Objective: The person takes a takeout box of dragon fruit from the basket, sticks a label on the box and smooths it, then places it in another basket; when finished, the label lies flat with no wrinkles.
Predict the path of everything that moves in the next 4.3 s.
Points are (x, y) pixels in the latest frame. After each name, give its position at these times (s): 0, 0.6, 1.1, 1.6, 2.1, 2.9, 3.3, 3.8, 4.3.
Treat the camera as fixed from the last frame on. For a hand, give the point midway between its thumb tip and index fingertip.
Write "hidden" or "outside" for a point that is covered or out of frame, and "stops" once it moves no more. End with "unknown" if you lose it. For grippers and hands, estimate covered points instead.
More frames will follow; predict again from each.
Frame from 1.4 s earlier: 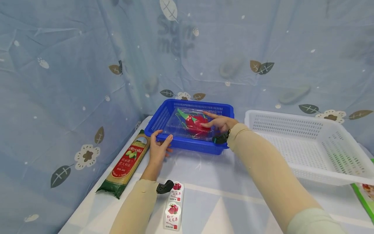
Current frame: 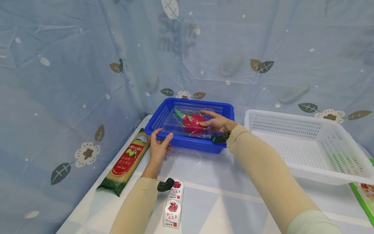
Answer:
clear takeout box with dragon fruit: (189, 122) (189, 122) (191, 121) (197, 118) (203, 114) (229, 137) (245, 168) (255, 184) (251, 187)
right hand: (199, 118) (199, 117) (202, 115) (208, 112) (219, 106) (252, 130) (268, 161) (278, 178) (272, 182)

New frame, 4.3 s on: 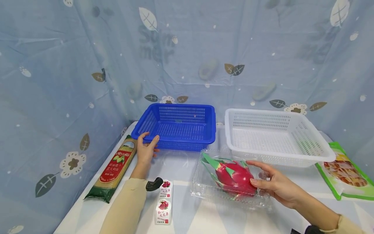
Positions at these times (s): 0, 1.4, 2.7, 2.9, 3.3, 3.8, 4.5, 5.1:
white label backing strip: (164, 201) (164, 201) (164, 201) (164, 201) (164, 201) (164, 201) (179, 216) (203, 227)
dragon fruit sticker label: (163, 212) (163, 212) (163, 212) (163, 212) (163, 212) (163, 211) (177, 226) outside
left hand: (151, 134) (150, 134) (156, 166) (157, 178) (163, 188) (165, 193) (181, 209) (205, 225)
right hand: (248, 171) (248, 174) (263, 171) (265, 171) (270, 175) (269, 187) (241, 230) (218, 230)

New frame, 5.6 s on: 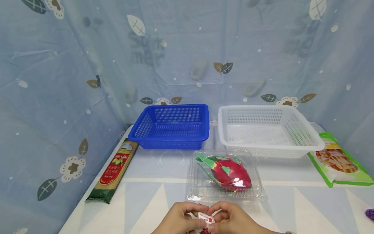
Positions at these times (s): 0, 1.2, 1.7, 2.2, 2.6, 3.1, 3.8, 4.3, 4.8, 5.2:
white label backing strip: (205, 222) (207, 216) (207, 217) (207, 217) stops
left hand: (207, 218) (206, 210) (206, 213) (207, 214) (206, 211) (205, 210) (201, 210) (205, 208) stops
right hand: (207, 222) (206, 212) (206, 215) (206, 214) (205, 215) (205, 212) (205, 211) (205, 210) (204, 208) (205, 205)

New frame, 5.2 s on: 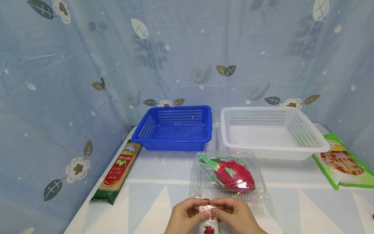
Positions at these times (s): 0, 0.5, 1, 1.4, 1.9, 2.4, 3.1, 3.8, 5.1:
white label backing strip: (207, 217) (209, 217) (208, 217) (208, 217) (208, 218) (207, 216) (205, 223) (206, 219) (191, 208)
dragon fruit sticker label: (209, 229) (208, 227) (209, 227) (208, 227) (208, 226) (209, 225) (206, 224) (206, 223) (205, 216)
left hand: (208, 208) (207, 211) (206, 212) (206, 213) (204, 214) (208, 211) (204, 214) (200, 215) (184, 202)
right hand: (208, 207) (207, 211) (208, 212) (207, 213) (207, 214) (209, 212) (208, 215) stops

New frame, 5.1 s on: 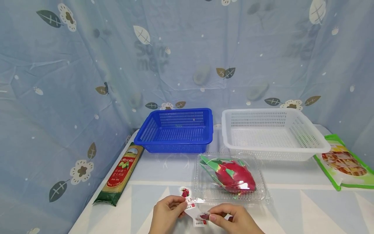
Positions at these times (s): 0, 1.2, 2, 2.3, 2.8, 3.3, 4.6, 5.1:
white label backing strip: (192, 208) (167, 191) (163, 189) stops
dragon fruit sticker label: (206, 216) (214, 219) (236, 184) (239, 181) (241, 174) (240, 170) stops
left hand: (185, 203) (161, 185) (190, 173) (214, 170) (227, 168) (227, 169) (228, 170) (230, 171)
right hand: (207, 215) (212, 208) (237, 175) (239, 173) (241, 166) stops

